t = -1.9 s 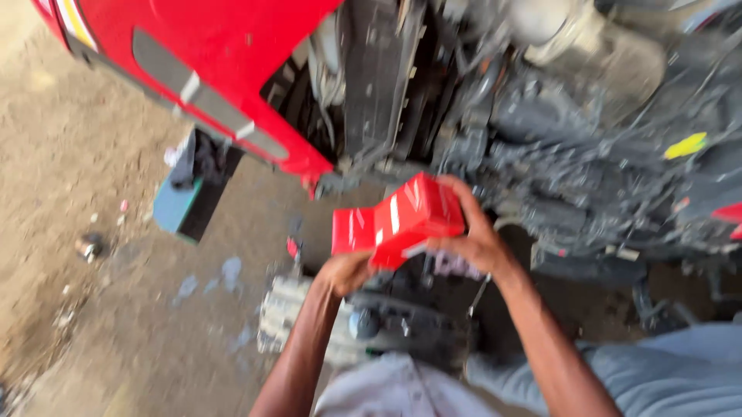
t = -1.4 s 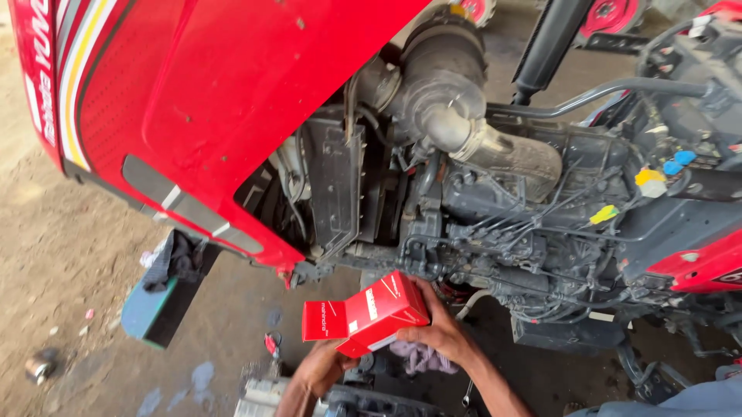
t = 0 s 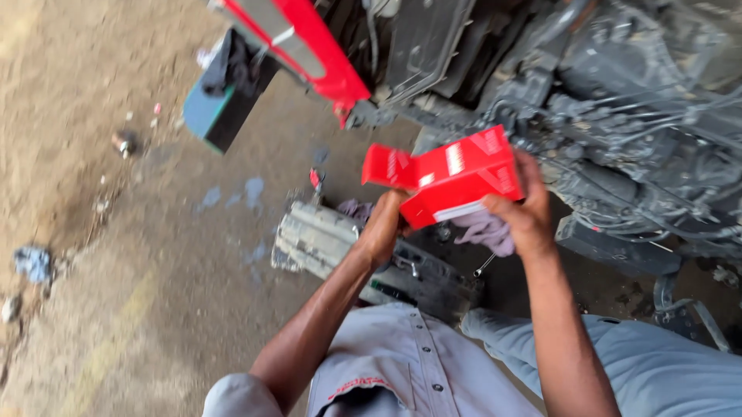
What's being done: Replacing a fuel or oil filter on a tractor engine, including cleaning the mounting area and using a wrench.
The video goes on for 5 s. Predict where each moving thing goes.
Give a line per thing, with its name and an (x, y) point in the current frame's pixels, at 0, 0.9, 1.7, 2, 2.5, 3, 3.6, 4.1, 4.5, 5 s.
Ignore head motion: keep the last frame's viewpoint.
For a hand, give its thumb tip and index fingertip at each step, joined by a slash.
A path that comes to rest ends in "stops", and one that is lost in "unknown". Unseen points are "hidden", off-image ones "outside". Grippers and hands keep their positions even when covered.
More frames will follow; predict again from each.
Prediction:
red cardboard box: (458, 177) (214, 240) stops
white plastic bag: hidden (335, 181) (399, 183) (407, 181) (403, 163) (377, 154) (543, 221) stops
white pleated filter element: hidden hidden hidden hidden (447, 178) (461, 173) (416, 174) (439, 182) (440, 194) (421, 202)
grey filter housing with white label: (376, 246) (376, 246) (376, 246) (376, 246) (376, 246) (376, 246) (376, 246) (376, 246) (380, 240) (354, 201)
purple rag: (487, 231) (390, 204) (484, 221) (452, 260) (438, 241) (462, 243) (439, 231) (450, 232) (451, 240) (455, 246)
left hand: (405, 192)/(413, 210) (286, 210)/(307, 206) (346, 155)/(385, 155) (368, 163)/(379, 153) (337, 144)/(373, 134) (311, 129)/(338, 131) (341, 138)/(369, 121) (307, 175)/(314, 162) (390, 259)/(369, 220) (317, 187)/(351, 184)
right hand: (492, 197)/(509, 151) (372, 160)/(351, 146) (492, 172)/(489, 166) (433, 212)/(430, 189) (456, 201)/(452, 166) (499, 190)/(466, 180) (455, 177)/(430, 178) (458, 183)/(447, 179) (460, 194)/(446, 198) (444, 213)/(445, 179)

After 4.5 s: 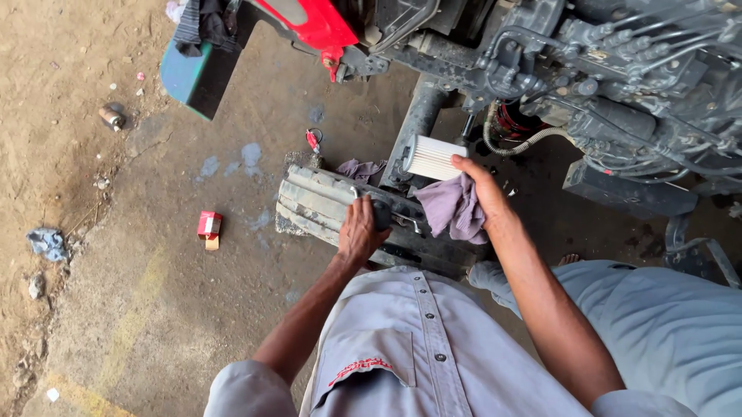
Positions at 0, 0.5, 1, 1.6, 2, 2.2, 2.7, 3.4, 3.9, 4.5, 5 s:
white pleated filter element: (437, 159) (417, 171) (413, 167) (403, 161) (421, 168) (431, 172) hidden hidden hidden hidden hidden
grey filter housing with white label: (377, 214) (343, 177) (369, 160) (372, 162) (409, 174) (415, 171) (373, 195) (374, 217) (382, 219) (388, 221) (388, 221)
purple rag: (452, 207) (457, 217) (425, 218) (451, 204) (516, 166) (443, 108) (422, 202) (410, 256) (418, 246) (397, 198) (378, 225)
thin black O-ring: hidden hidden hidden (403, 195) (421, 214) (422, 205) (363, 221) (325, 222) (329, 184) (336, 127) (391, 150)
left hand: (389, 232)/(364, 193) (304, 164)/(340, 157) (333, 139)/(371, 139) (342, 140)/(391, 142) (376, 147)/(413, 150) (377, 150)/(412, 155) (349, 175)/(364, 192) (339, 200)/(342, 199) (363, 207)/(366, 199) (345, 132)/(354, 131) (370, 142)/(377, 146)
right hand: (459, 158)/(444, 163) (443, 181)/(441, 143) (409, 197)/(432, 141) (440, 153)/(446, 111) (449, 97)/(450, 94) (474, 65)/(473, 67) (398, 194)/(419, 160) (383, 222)/(384, 219) (386, 221)/(390, 219) (406, 175)/(402, 175) (392, 205)/(400, 191)

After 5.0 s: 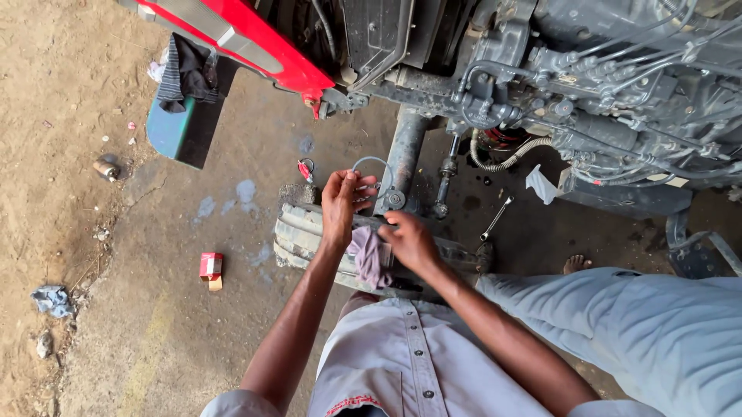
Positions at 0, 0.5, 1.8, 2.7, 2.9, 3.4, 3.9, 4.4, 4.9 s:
thin black O-ring: (372, 177) (412, 167) (464, 134) hidden hidden hidden hidden hidden hidden
left hand: (350, 172)/(358, 175) (395, 151)/(402, 151) (448, 111)/(453, 107) (455, 108)/(455, 109) stops
right hand: (381, 229)/(388, 214) (430, 174)/(428, 163) (493, 124)/(489, 119) (492, 130)/(491, 124) (485, 133)/(491, 114) (475, 121)/(487, 106) (478, 120)/(471, 113) (478, 117)/(461, 116) (473, 113)/(455, 113)

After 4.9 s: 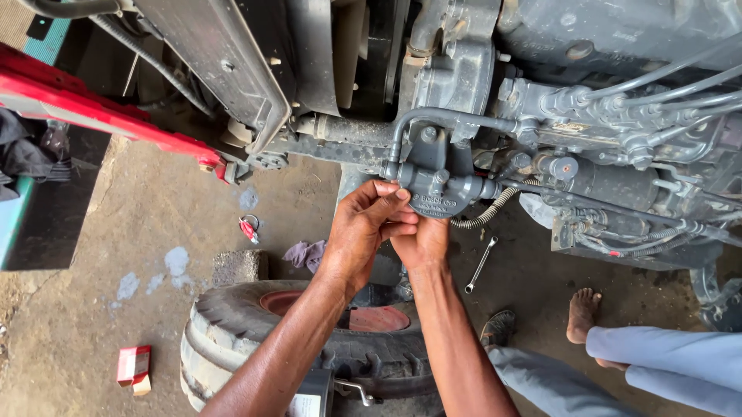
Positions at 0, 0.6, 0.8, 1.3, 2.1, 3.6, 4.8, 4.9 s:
grey filter housing with white label: (310, 396) (310, 396) (310, 396) (310, 396) (288, 391) (413, 211) (422, 188) (421, 189)
filter head centre bolt: (441, 178) (441, 178) (441, 178) (441, 178) hidden (441, 168) (441, 159) (441, 158)
left hand: (400, 191)/(403, 194) (401, 191)/(403, 194) (403, 190)/(405, 193) (405, 192)/(397, 198) (262, 385)/(242, 361) (375, 204)/(405, 196) (386, 172)/(422, 167) (386, 169)/(424, 168)
right hand: (429, 184)/(403, 184) (418, 184)/(394, 182) (416, 188)/(399, 184) (427, 230)/(423, 214) (310, 408)/(310, 333) (443, 158)/(443, 153) (441, 167)/(435, 151) (449, 162)/(435, 145)

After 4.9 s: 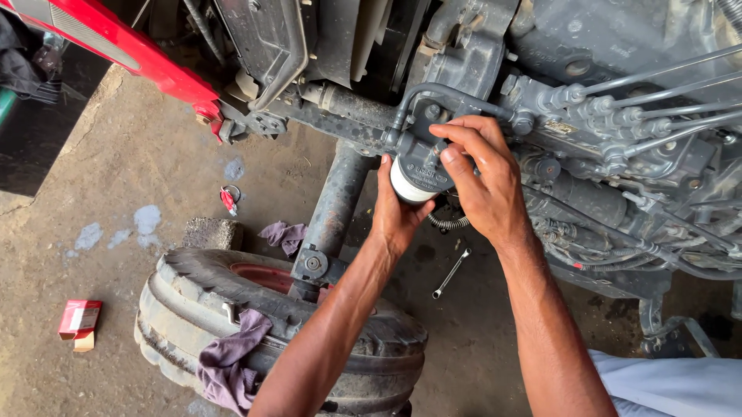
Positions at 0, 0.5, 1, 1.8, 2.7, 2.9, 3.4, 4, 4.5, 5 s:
right hand: (447, 150)/(437, 132) (447, 153)/(454, 139) (429, 152)/(447, 147) (427, 159)/(446, 151) (438, 154)/(436, 146) (436, 143)/(436, 134) (445, 152)/(465, 151) (436, 160)/(425, 154) (452, 143)/(433, 143) (435, 159)/(443, 147)

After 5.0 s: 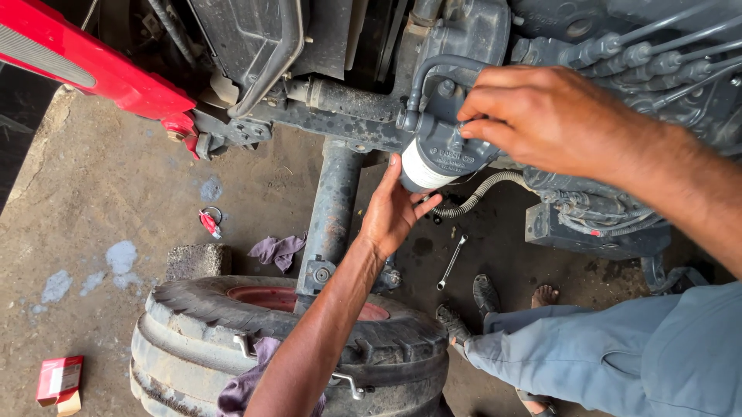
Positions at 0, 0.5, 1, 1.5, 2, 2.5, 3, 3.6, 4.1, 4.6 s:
grey filter housing with white label: (427, 167) (458, 128) (486, 110) (525, 103) (554, 133) (611, 132) (590, 163) (552, 187) (482, 179) (453, 224)
left hand: (392, 157)/(421, 156) (392, 155)/(421, 155) (391, 153)/(422, 156) (392, 158)/(420, 151) (394, 152)/(424, 152) (397, 151)/(426, 150) (396, 151)/(425, 150) (404, 154)/(438, 156) (405, 157)/(432, 165) (391, 204)/(393, 198)
right hand: (468, 137)/(471, 123) (453, 130)/(487, 132) (449, 130)/(482, 131) (455, 137)/(472, 126) (452, 136)/(471, 122) (456, 140)/(467, 121) (452, 131)/(472, 130) (457, 139)/(482, 135) (467, 149)/(483, 132) (458, 164)/(473, 184)

